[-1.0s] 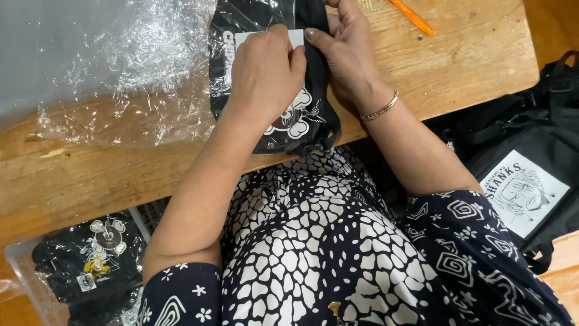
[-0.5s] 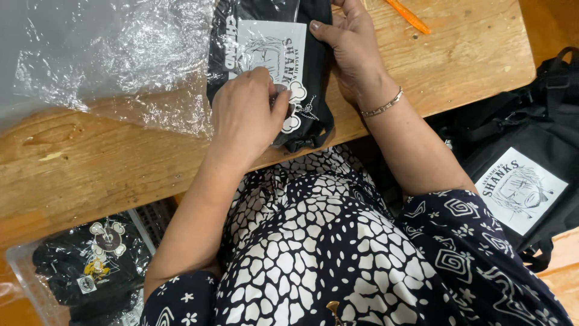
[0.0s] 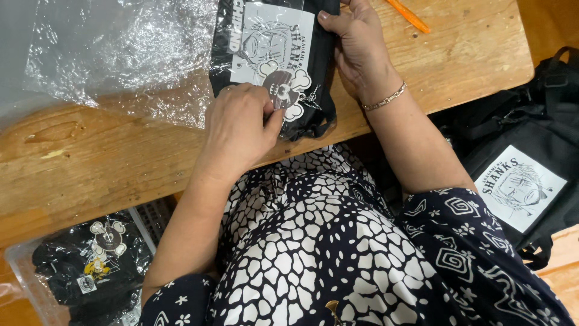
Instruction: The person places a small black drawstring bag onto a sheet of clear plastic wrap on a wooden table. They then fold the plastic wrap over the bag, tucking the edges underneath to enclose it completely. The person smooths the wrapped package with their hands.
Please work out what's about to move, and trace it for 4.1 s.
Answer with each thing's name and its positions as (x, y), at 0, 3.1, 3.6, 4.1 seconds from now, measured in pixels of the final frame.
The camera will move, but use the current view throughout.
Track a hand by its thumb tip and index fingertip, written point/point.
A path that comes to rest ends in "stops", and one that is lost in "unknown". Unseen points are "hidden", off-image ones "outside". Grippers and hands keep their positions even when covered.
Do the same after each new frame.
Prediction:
small black pouch with white printed patch and bear tag: (274, 50) (239, 69) stops
clear plastic wrapping bag: (145, 53) (157, 78) stops
left hand: (279, 111)/(269, 121) (306, 12)/outside (302, 91)/(278, 38) (310, 97)/(275, 44)
right hand: (317, 18)/outside (287, 77)/(280, 42) (287, 68)/(278, 34) (290, 70)/(274, 34)

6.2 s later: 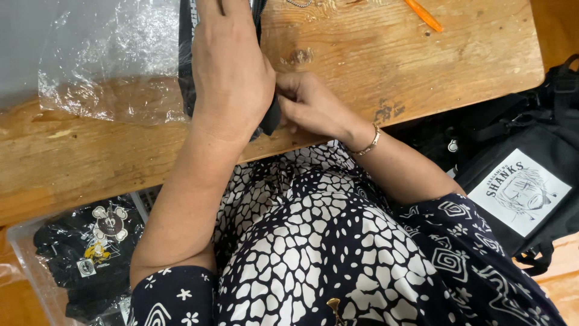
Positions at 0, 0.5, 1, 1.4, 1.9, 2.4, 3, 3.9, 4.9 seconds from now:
small black pouch with white printed patch and bear tag: (228, 50) (220, 56) (234, 45) (233, 49) (234, 46) (225, 49) (221, 59) (212, 70) (225, 62)
clear plastic wrapping bag: (158, 59) (157, 69) (165, 66) (166, 68) (166, 67) (158, 62) (156, 59) (157, 61) (165, 61)
left hand: (239, 54)/outside (246, 47)/(236, 5) (290, 123)/(263, 37) (280, 119)/(263, 36) (292, 119)/(270, 59) (268, 10)/(273, 4) (256, 12)/outside (242, 18)/(246, 21) (295, 73)/(263, 38)
right hand: (272, 99)/(274, 112) (275, 98)/(286, 116) (279, 85)/(292, 105) (281, 100)/(285, 105) (281, 103)/(282, 106) (279, 108)/(274, 108) (271, 5)/(270, 31) (291, 17)/(295, 18) (284, 89)/(279, 84)

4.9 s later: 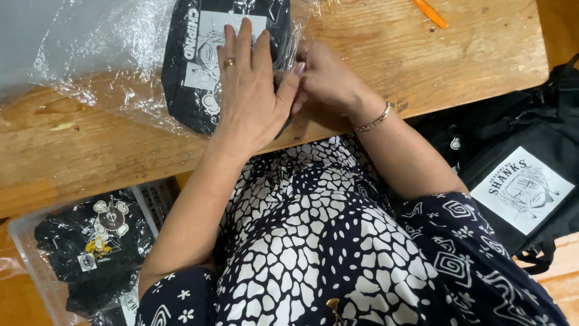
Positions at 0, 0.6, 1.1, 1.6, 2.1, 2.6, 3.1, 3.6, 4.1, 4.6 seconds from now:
small black pouch with white printed patch and bear tag: (228, 56) (232, 41) (235, 34) (235, 21) (229, 20) (224, 17) (224, 18) (216, 6) (221, 7) (259, 15)
clear plastic wrapping bag: (167, 54) (173, 41) (181, 35) (189, 25) (189, 23) (191, 23) (191, 21) (187, 10) (189, 10) (233, 23)
left hand: (298, 67)/(266, 32) (288, 68)/(281, 64) (289, 25)/outside (308, 4)/outside outside outside outside outside outside outside
right hand: (286, 84)/(282, 79) (267, 59)/(282, 51) (279, 41)/(285, 41) (283, 29)/(280, 24) (272, 64)/(272, 23) (278, 41)/(279, 21) (297, 66)/(286, 63) (268, 57)/(278, 27) (306, 64)/(272, 27) (335, 14)/(337, 12)

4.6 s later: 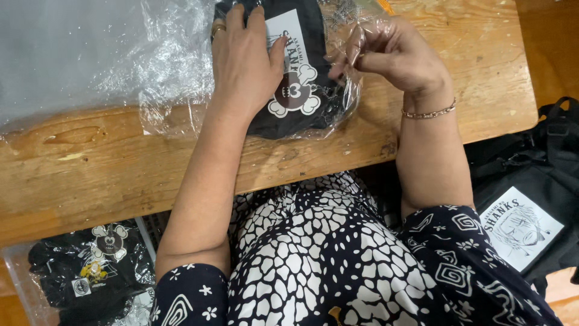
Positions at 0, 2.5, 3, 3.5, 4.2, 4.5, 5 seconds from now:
small black pouch with white printed patch and bear tag: (274, 62) (284, 70) (282, 69) (283, 67) stops
clear plastic wrapping bag: (249, 68) (265, 76) (264, 77) (263, 73) (261, 70) stops
right hand: (346, 65)/(350, 67) (361, 73)/(344, 65) (373, 63)/(359, 79) (383, 68)/(394, 69) (362, 61)/(372, 52) (355, 62)/(363, 48) (338, 56)/(339, 43)

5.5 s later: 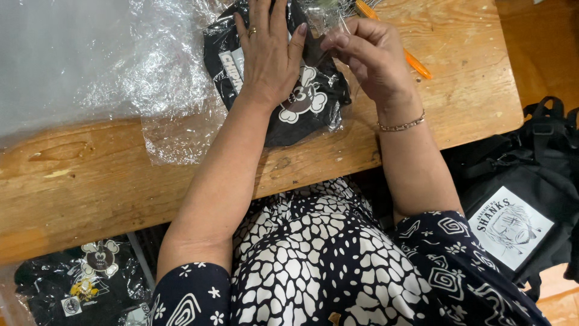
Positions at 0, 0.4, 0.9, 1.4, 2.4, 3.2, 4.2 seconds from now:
left hand: (302, 25)/outside (303, 27)/outside (303, 26)/outside (310, 32)/outside (318, 35)/outside (311, 46)/outside (309, 32)/outside
right hand: (334, 41)/(330, 41) (323, 55)/(319, 48) (319, 61)/(313, 42) (316, 59)/(302, 41) (320, 14)/(324, 19) (276, 37)/outside (326, 36)/(355, 49)

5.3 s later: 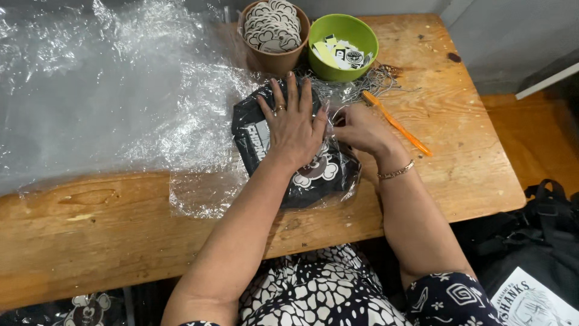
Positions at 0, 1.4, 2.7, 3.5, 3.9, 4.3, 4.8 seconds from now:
small black pouch with white printed patch and bear tag: (295, 143) (300, 133) (314, 122) (308, 125) (300, 126) (291, 127) (283, 128)
clear plastic wrapping bag: (267, 145) (272, 137) (287, 126) (291, 127) (288, 128) (286, 128) (281, 129)
left hand: (326, 107)/(308, 81) (337, 111)/(310, 82) (334, 125)/(288, 95) (337, 125)/(291, 95) (339, 123)/(288, 95) (340, 120)/(288, 91) (337, 117)/(289, 91)
right hand: (311, 134)/(313, 128) (329, 125)/(327, 115) (341, 113)/(342, 100) (344, 128)/(342, 116) (336, 131)/(339, 122) (335, 140)/(332, 126) (329, 149)/(323, 127)

